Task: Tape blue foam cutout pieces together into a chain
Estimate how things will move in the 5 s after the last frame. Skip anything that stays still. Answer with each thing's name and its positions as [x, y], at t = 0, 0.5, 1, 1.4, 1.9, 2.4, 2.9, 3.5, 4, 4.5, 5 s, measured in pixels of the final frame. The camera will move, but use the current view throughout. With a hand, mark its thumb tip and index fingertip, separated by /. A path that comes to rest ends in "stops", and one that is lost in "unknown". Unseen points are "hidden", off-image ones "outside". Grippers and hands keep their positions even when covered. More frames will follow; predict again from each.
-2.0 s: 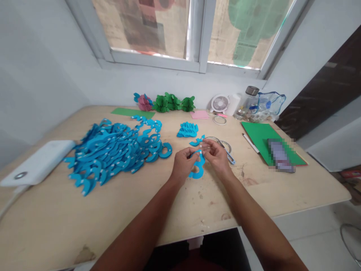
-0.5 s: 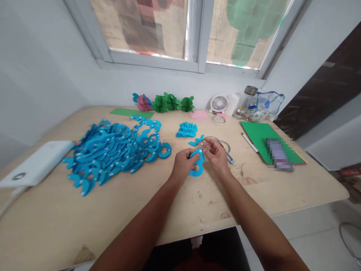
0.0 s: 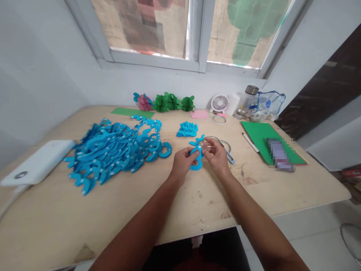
blue curved foam cutout with tape tabs: [197, 158] [194, 154] [193, 153] [192, 152] [194, 151] stops

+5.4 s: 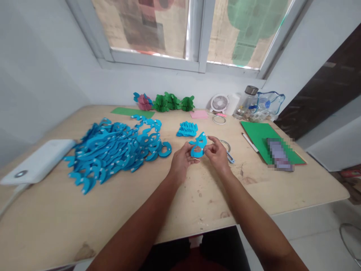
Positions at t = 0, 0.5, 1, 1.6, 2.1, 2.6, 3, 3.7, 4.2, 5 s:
blue curved foam cutout with tape tabs: [199, 147] [201, 147] [202, 146] [202, 147] [195, 157] [192, 158] [159, 140] hidden hidden hidden
blue curved foam cutout: [194, 142] [194, 142] [194, 142] [194, 142] [194, 142] [194, 142] [194, 142] [194, 142] [200, 144] [196, 157]
left hand: [191, 143]/[197, 147] [199, 149]/[197, 148] [201, 152]/[199, 148] [194, 147]/[195, 147] [196, 149]/[193, 155] [191, 146]/[190, 151] [164, 134]/[162, 135] [194, 145]/[194, 143] [199, 153]/[199, 151] [197, 148]/[196, 150]
right hand: [205, 149]/[207, 138] [204, 148]/[207, 139] [206, 146]/[207, 140] [205, 148]/[207, 140] [198, 158]/[197, 142] [196, 157]/[197, 142] [203, 150]/[202, 143] [208, 146]/[208, 140] [209, 146]/[211, 139] [199, 154]/[200, 141]

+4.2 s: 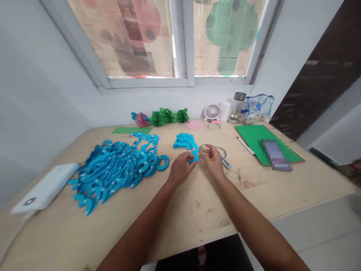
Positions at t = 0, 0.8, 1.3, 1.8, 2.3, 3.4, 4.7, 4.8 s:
blue curved foam cutout: [195, 153] [191, 166] [187, 168] [188, 170] [190, 166] [193, 165] stops
left hand: [194, 162]/[194, 160] [190, 158]/[190, 160] [186, 159]/[186, 160] [187, 161]/[189, 163] [188, 162]/[191, 165] [190, 164]/[193, 165] stops
right hand: [203, 154]/[205, 147] [194, 163]/[194, 150] [191, 162]/[189, 160] [191, 162]/[189, 160] [193, 162]/[193, 164] stops

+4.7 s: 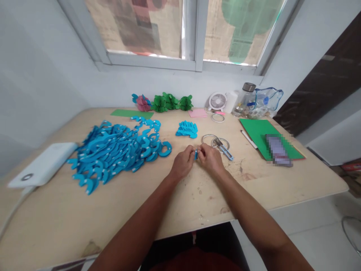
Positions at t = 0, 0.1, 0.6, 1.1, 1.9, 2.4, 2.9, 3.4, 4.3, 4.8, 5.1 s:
blue curved foam cutout: [196, 155] [196, 155] [196, 155] [196, 154] [194, 162] [188, 159] [191, 156] stops
small thread snips: [225, 150] [225, 150] [225, 150] [225, 150] [225, 150] [220, 144] [227, 139] [239, 143] [227, 137] [222, 137] [219, 137]
thin white tape roll: [210, 140] [210, 140] [210, 140] [210, 140] [210, 140] [210, 140] [210, 140] [210, 140] [206, 146] [202, 144] [199, 141]
left hand: [194, 152]/[197, 155] [194, 153]/[197, 155] [194, 152]/[197, 155] [194, 153]/[197, 155] [196, 152]/[197, 155] [185, 149]/[186, 150] [191, 153]/[195, 151] [210, 153]/[212, 150] [208, 156]/[210, 157] [206, 155]/[208, 153] [204, 154]/[207, 150]
right hand: [200, 152]/[199, 152] [200, 151]/[199, 152] [200, 152]/[198, 153] [200, 152]/[198, 153] [198, 152]/[198, 153] [219, 144]/[218, 143] [223, 140]/[224, 138] [240, 134]/[239, 137] [218, 139]/[218, 135] [213, 140]/[213, 136] [210, 143]/[209, 138]

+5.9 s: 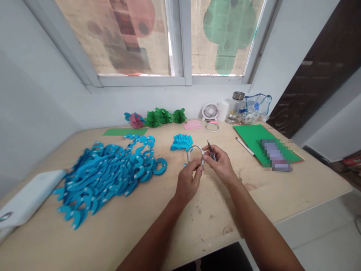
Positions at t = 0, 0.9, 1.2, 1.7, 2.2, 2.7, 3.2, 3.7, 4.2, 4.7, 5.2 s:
small thread snips: [212, 152] [212, 153] [210, 154] [211, 154] [210, 154] [211, 155] [212, 155] [211, 160] [216, 152] [204, 155] [203, 155]
thin white tape roll: [195, 156] [193, 156] [192, 155] [192, 155] [192, 155] [191, 156] [193, 156] [189, 154] [187, 154] [191, 155] [191, 155]
left hand: [202, 168]/[204, 167] [198, 167]/[200, 170] [197, 166]/[199, 169] [196, 166]/[200, 161] [196, 165]/[200, 162] [195, 164]/[199, 162] [196, 163]/[196, 154] [193, 163]/[197, 154] [192, 161]/[195, 153] [193, 161]/[195, 152] [194, 162]/[197, 154]
right hand: [203, 156]/[203, 151] [202, 158]/[203, 156] [201, 159]/[201, 152] [201, 158]/[200, 152] [200, 159]/[202, 157] [200, 160]/[203, 157] [201, 158]/[204, 153] [204, 158]/[203, 150] [206, 153]/[205, 149] [202, 155]/[199, 161] [201, 156]/[199, 162]

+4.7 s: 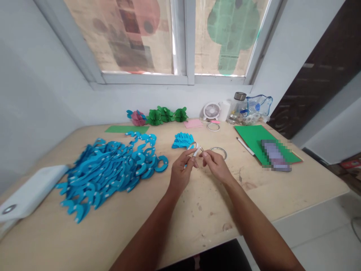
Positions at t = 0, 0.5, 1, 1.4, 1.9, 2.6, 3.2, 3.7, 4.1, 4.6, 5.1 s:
left hand: [195, 159]/[197, 150] [196, 159]/[199, 153] [196, 159]/[199, 153] [196, 160]/[199, 153] [195, 159]/[198, 152] [196, 160]/[198, 153] [197, 159]/[197, 152] [196, 159]/[194, 153] [198, 160]/[194, 154] [197, 159]/[195, 155] [196, 159]/[196, 158]
right hand: [203, 154]/[200, 159] [203, 154]/[200, 160] [203, 154]/[200, 162] [203, 154]/[203, 162] [201, 156]/[203, 162] [200, 156]/[203, 162] [198, 158]/[201, 163] stops

